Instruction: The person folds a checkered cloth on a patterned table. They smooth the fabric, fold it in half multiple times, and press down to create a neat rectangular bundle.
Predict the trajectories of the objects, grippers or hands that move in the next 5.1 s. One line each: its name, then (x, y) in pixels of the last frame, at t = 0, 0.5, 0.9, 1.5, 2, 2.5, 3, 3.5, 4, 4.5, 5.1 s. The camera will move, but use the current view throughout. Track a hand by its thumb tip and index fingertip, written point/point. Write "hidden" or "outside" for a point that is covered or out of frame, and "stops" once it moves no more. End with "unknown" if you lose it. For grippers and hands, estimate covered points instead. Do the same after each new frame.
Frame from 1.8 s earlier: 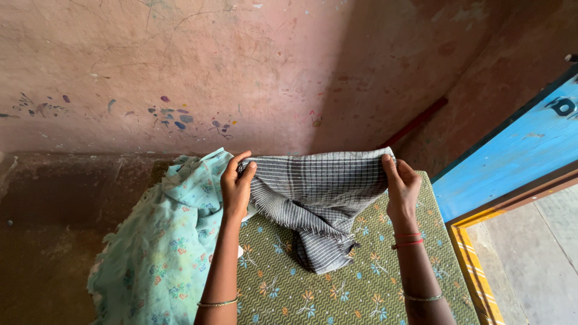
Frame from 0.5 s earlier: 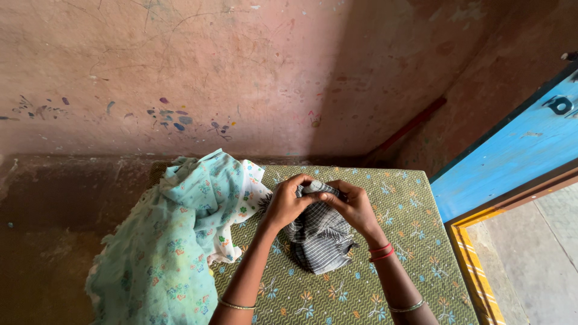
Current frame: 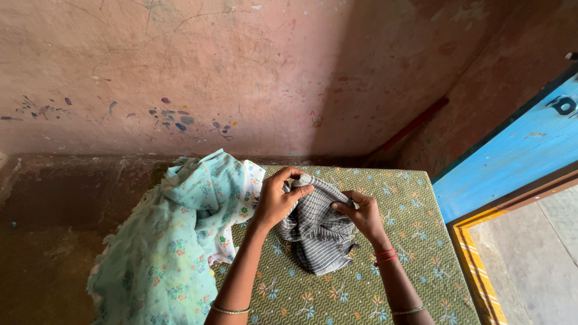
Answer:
black and white checkered cloth: (318, 223) (315, 223) (309, 219) (302, 208) (315, 218) (313, 222) (310, 223) (312, 216) (307, 201) (307, 177) (305, 204)
left hand: (313, 188)/(304, 179) (299, 186)/(292, 176) (284, 182)/(277, 175) (241, 169)/(235, 164) (240, 179)/(235, 175) (239, 183)/(234, 181) (227, 181)/(222, 178) (223, 177)/(212, 172) (216, 168)/(211, 168) (212, 152)/(209, 144) (207, 180)/(205, 177)
right hand: (335, 206)/(337, 195) (337, 212)/(339, 205) (339, 218)/(341, 212) (357, 203)/(362, 192) (370, 195)/(375, 187) (363, 205)/(366, 198) (367, 218)/(370, 214) (388, 199)/(390, 189) (391, 182)/(395, 170) (399, 155)/(401, 141) (394, 201)/(392, 189)

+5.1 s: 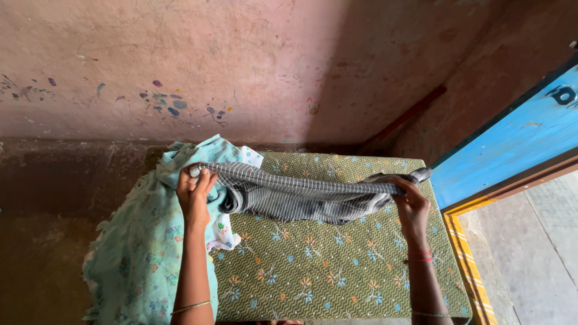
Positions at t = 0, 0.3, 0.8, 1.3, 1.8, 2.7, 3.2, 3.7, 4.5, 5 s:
black and white checkered cloth: (305, 195) (307, 194) (305, 153) (307, 173) (301, 206) (299, 222) stops
left hand: (205, 170)/(203, 167) (208, 171)/(207, 164) (211, 129)/(209, 124) (205, 167)/(206, 161) (204, 194)/(213, 204) (226, 222)/(221, 209) (222, 223)/(221, 212) (219, 223)/(218, 216) stops
right hand: (394, 192)/(393, 180) (391, 191)/(391, 181) (394, 133)/(395, 121) (395, 175)/(395, 166) (381, 231)/(378, 222) (350, 272)/(351, 263) (338, 239)/(339, 234) (345, 224)/(338, 218) (356, 207)/(360, 202) (360, 209)/(364, 204)

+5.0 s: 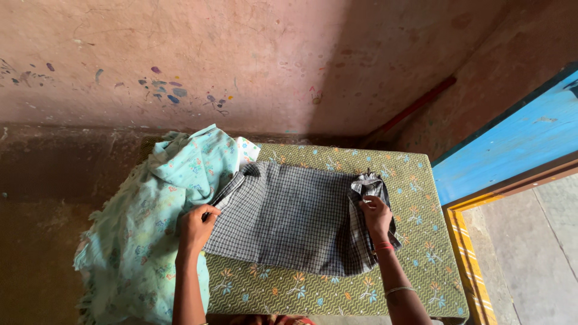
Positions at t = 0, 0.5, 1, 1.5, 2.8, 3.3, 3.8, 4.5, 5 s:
black and white checkered cloth: (298, 218) (303, 218) (302, 218) (301, 216) (308, 219) (312, 217) stops
left hand: (215, 213)/(216, 211) (217, 213)/(219, 211) (214, 216)/(217, 213) (213, 218)/(217, 213) (236, 222)/(242, 213) (232, 221)/(239, 213) (232, 223)/(241, 212) (233, 225)/(250, 212) (231, 224)/(246, 208)
right hand: (361, 203)/(366, 198) (393, 207)/(395, 205) (374, 227)/(382, 218) (358, 250)/(362, 243) (263, 172)/(261, 165) (264, 174)/(260, 166) (267, 167)/(264, 160) (269, 183)/(242, 187) (267, 177)/(256, 176)

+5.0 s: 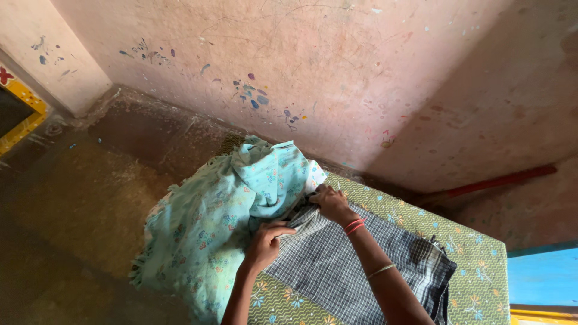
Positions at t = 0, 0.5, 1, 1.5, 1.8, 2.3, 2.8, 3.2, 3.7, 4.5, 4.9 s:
black and white checkered cloth: (356, 265) (353, 252) (352, 252) (351, 254) (349, 255) (348, 259) (350, 261) (350, 261) stops
left hand: (274, 240)/(294, 231) (269, 230)/(278, 220) (266, 230)/(274, 218) (264, 231)/(272, 220) (264, 231)/(272, 222) (265, 232)/(276, 220) (262, 234)/(272, 219) (261, 234)/(271, 219) (264, 233)/(269, 219) (258, 232)/(265, 219) (256, 233)/(264, 217)
right hand: (320, 206)/(310, 201) (310, 182)/(303, 180) (301, 179)/(299, 162) (292, 205)/(302, 190) (285, 201)/(294, 186) (305, 223)/(317, 210) (325, 243)/(341, 229) (354, 250)/(374, 240) (344, 241)/(361, 231) (370, 248)/(388, 235) (377, 251)/(396, 238)

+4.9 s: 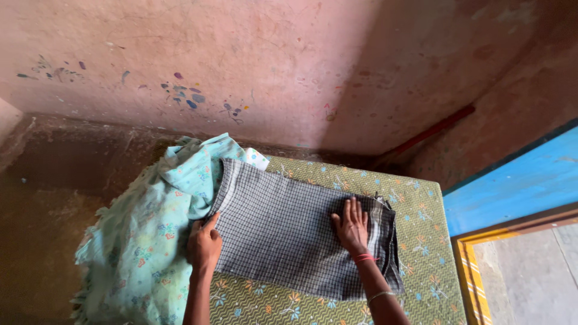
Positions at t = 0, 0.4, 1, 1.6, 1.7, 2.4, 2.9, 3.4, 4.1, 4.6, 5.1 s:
right hand: (334, 214)/(348, 199) (334, 238)/(349, 223) (347, 242)/(365, 227) (348, 247)/(366, 233) (349, 248)/(365, 235) (372, 259)/(374, 246) (376, 253)/(388, 245) (381, 258)/(391, 252) (385, 263)/(391, 261) (366, 289)/(378, 270) (374, 289)/(383, 269)

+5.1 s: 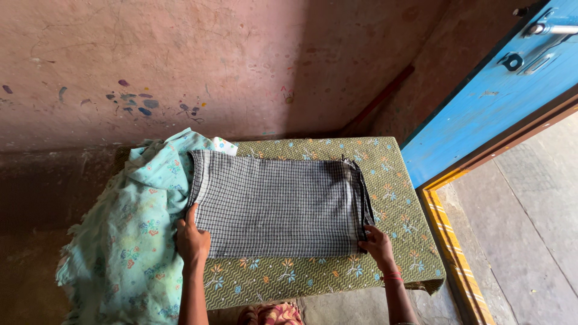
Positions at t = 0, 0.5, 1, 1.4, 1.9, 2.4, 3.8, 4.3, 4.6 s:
black and white checkered cloth: (279, 207) (282, 207) (286, 207) (288, 208) (290, 205) (289, 206) (297, 203) (305, 202) (311, 203)
left hand: (200, 233)/(194, 204) (200, 225)/(199, 204) (219, 222)/(218, 200) (237, 217)/(233, 189) (247, 219)/(243, 192) (245, 221)/(242, 195) (278, 227)/(275, 202) (304, 228)/(303, 204) (320, 229)/(320, 205)
right hand: (358, 242)/(363, 223) (328, 231)/(330, 219) (283, 222)/(285, 207) (270, 217)/(277, 202) (238, 181)/(238, 170) (235, 193)/(234, 159) (265, 157)/(266, 161) (294, 158)/(295, 162) (311, 159)/(313, 164)

